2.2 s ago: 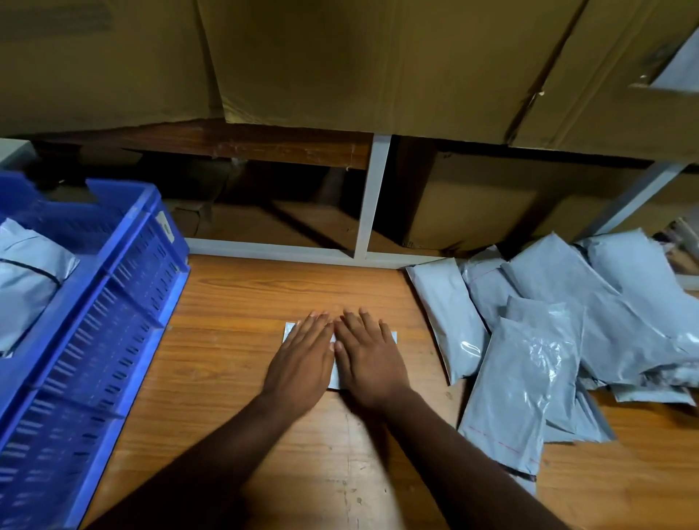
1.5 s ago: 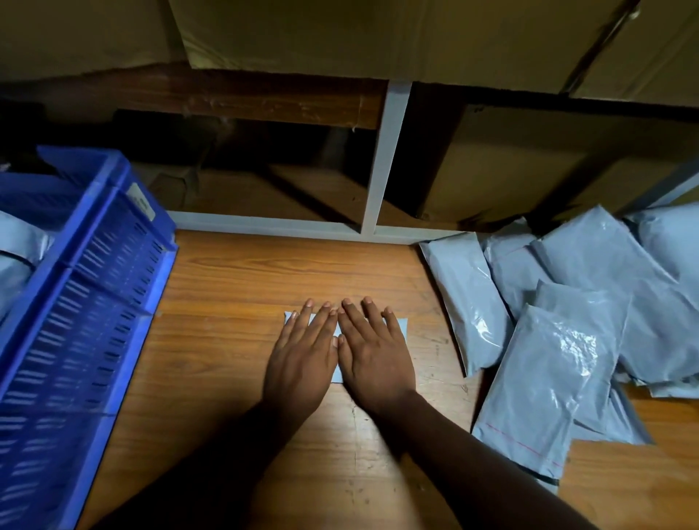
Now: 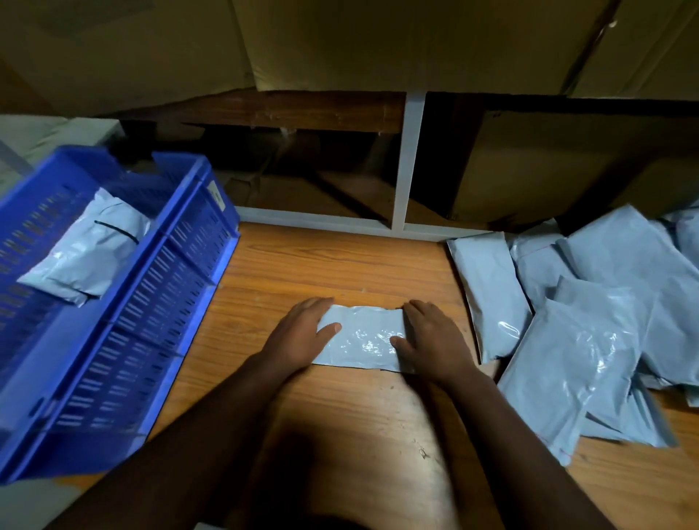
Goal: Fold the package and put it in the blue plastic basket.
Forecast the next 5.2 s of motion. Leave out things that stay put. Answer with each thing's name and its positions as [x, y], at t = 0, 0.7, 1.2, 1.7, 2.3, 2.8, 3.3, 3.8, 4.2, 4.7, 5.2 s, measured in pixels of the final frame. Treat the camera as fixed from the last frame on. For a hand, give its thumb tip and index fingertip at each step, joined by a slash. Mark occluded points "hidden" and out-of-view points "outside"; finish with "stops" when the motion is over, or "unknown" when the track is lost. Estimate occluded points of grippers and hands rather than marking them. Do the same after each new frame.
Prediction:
grey plastic mailer package: [360, 337] [219, 227] [101, 237] [134, 239] [138, 247] [136, 247] [129, 248] [119, 242] stops
grey plastic mailer package: [554, 377] [554, 377] [554, 377] [554, 377] [554, 377] [554, 377] [554, 377] [554, 377] [554, 377] [551, 381] [370, 354]
left hand: [337, 324]/[330, 298] [135, 273]/[126, 250] [35, 268]/[34, 246] [76, 263]/[71, 255] [53, 298]/[70, 259] [54, 270]/[60, 234] [46, 267]/[39, 226] [93, 255]/[113, 225] [393, 351]/[412, 328] [473, 399]/[493, 381] [330, 388]/[316, 346]
right hand: [392, 335]/[407, 303] [216, 218]/[205, 197] [79, 214]/[63, 199] [83, 225]/[130, 213] [79, 239]/[137, 217] [83, 242]/[128, 215] [71, 225]/[128, 221] [99, 232]/[94, 229] [455, 364]/[469, 350] [555, 437]/[596, 417] [376, 384]/[373, 378]

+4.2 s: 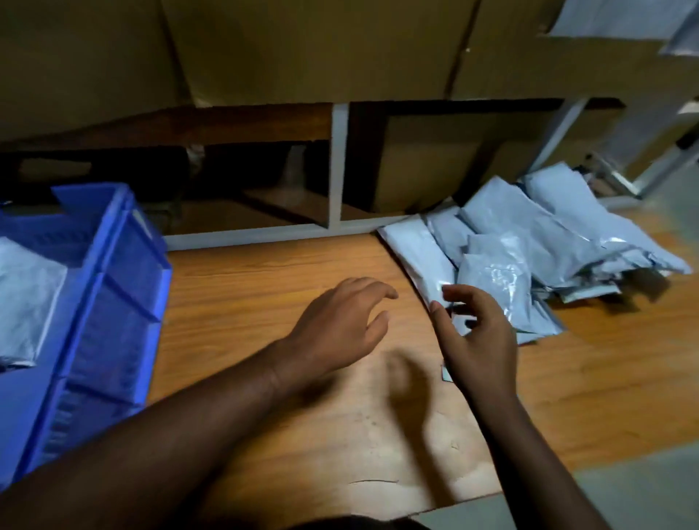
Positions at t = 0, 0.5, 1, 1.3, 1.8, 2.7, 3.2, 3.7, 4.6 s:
grey plastic mailer package: [486, 295] [491, 313] [350, 337] [336, 343] [345, 342] stops
left hand: [388, 310]/[397, 288] [449, 337]/[458, 320] [332, 370]/[307, 339] [317, 359]/[303, 328] [321, 324]/[312, 308] [314, 330]/[308, 312] [356, 328]/[350, 309] [354, 333]/[353, 307] [320, 330]/[303, 304]
right hand: [438, 305]/[445, 291] [507, 348]/[527, 323] [366, 359]/[362, 354] [373, 334]/[372, 307] [329, 325]/[327, 304] [324, 327]/[321, 302] [361, 323]/[359, 300] [364, 324]/[362, 298] [363, 320]/[367, 293]

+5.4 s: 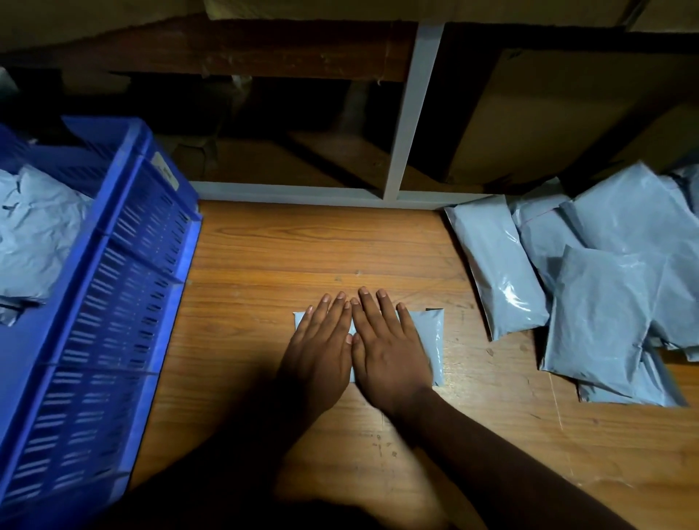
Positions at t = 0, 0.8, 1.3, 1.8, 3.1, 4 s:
grey plastic mailer package: [367, 346] [364, 347] [361, 298] [357, 325] [357, 318] [360, 335]
left hand: [346, 332]/[345, 306] [319, 332]/[313, 302] [306, 302]/[304, 281] [317, 344]/[321, 320] [363, 309]/[354, 274] [325, 307]/[325, 290]
right hand: [356, 336]/[358, 300] [418, 334]/[410, 302] [440, 307]/[439, 303] [408, 338]/[401, 322] [377, 304]/[380, 272] [403, 307]/[396, 291]

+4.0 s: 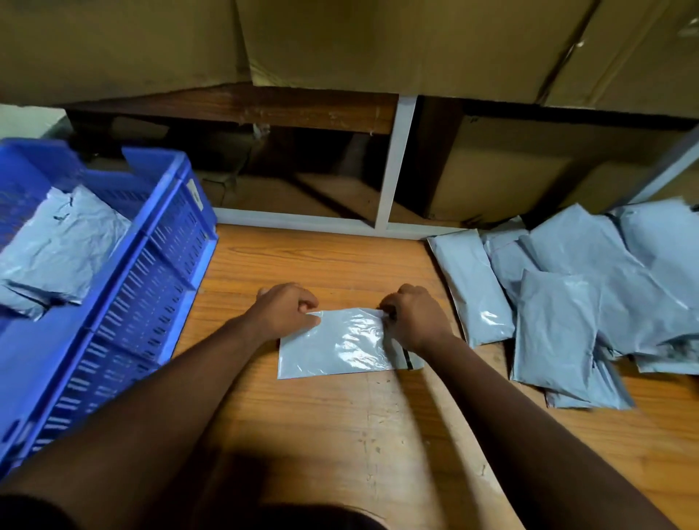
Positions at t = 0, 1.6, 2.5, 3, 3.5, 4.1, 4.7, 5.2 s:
grey plastic mailer package: [349, 342] [68, 204] [92, 247] [110, 255] [97, 255] [79, 244] stops
grey plastic mailer package: [471, 286] [471, 286] [471, 286] [471, 286] [471, 286] [471, 286] [468, 274] [372, 325]
left hand: [319, 315]/[320, 301] outside [27, 272]/[25, 278] [40, 282]/[8, 242] [18, 273]/[2, 240] [236, 236]/[252, 227] [422, 292]/[430, 282] [341, 320]/[339, 316]
right hand: [388, 317]/[382, 305] [124, 146]/[114, 140] [26, 243]/[80, 224] [53, 227]/[111, 222] [41, 207]/[89, 224] [284, 239]/[277, 232] [448, 303]/[453, 280] [366, 324]/[368, 303]

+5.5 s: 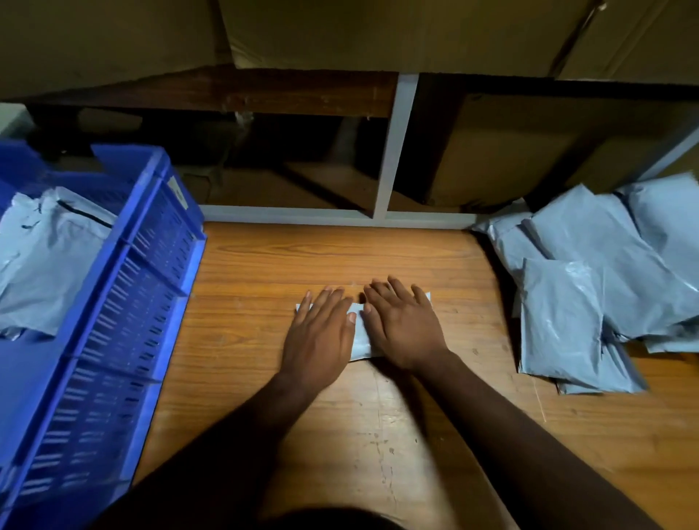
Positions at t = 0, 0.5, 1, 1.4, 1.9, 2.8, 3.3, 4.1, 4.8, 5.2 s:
grey plastic mailer package: [364, 328] [371, 333] [370, 336] [370, 332] [375, 336] [376, 336] [380, 335] [376, 336] [373, 333] [365, 326]
left hand: [349, 315]/[345, 301] [355, 307]/[350, 286] [353, 309]/[349, 288] [364, 310]/[353, 285] [374, 318]/[374, 292] [369, 322]/[358, 294] [370, 324]/[355, 289] [372, 321]/[367, 300] [339, 314]/[336, 296] [329, 319]/[323, 307]
right hand: [369, 307]/[369, 294] [369, 303]/[370, 285] [366, 304]/[368, 285] [380, 305]/[381, 286] [386, 314]/[386, 292] [398, 317]/[400, 292] [409, 319]/[413, 291] [382, 326]/[382, 303] [419, 324]/[419, 297] [412, 329]/[408, 304]

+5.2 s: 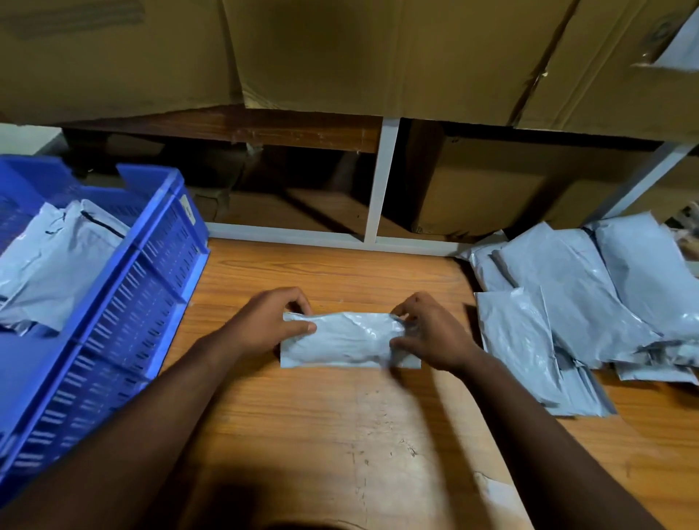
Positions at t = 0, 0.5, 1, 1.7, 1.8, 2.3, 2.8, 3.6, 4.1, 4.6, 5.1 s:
left hand: [314, 328]/[309, 317] [310, 372]/[306, 362] [335, 333]/[333, 314] [336, 339]/[326, 312] [336, 340]/[324, 312] [329, 336]/[321, 306] [334, 340]/[330, 317] [296, 313]/[303, 309] [281, 370]/[288, 364] [332, 322]/[334, 302] [331, 327]/[330, 305]
right hand: [392, 343]/[389, 319] [386, 356]/[385, 337] [346, 333]/[346, 314] [375, 339]/[379, 311] [375, 341]/[381, 312] [364, 323]/[369, 300] [343, 333]/[347, 314] [399, 330]/[390, 314] [389, 371]/[386, 370] [341, 329]/[343, 307] [351, 332]/[358, 307]

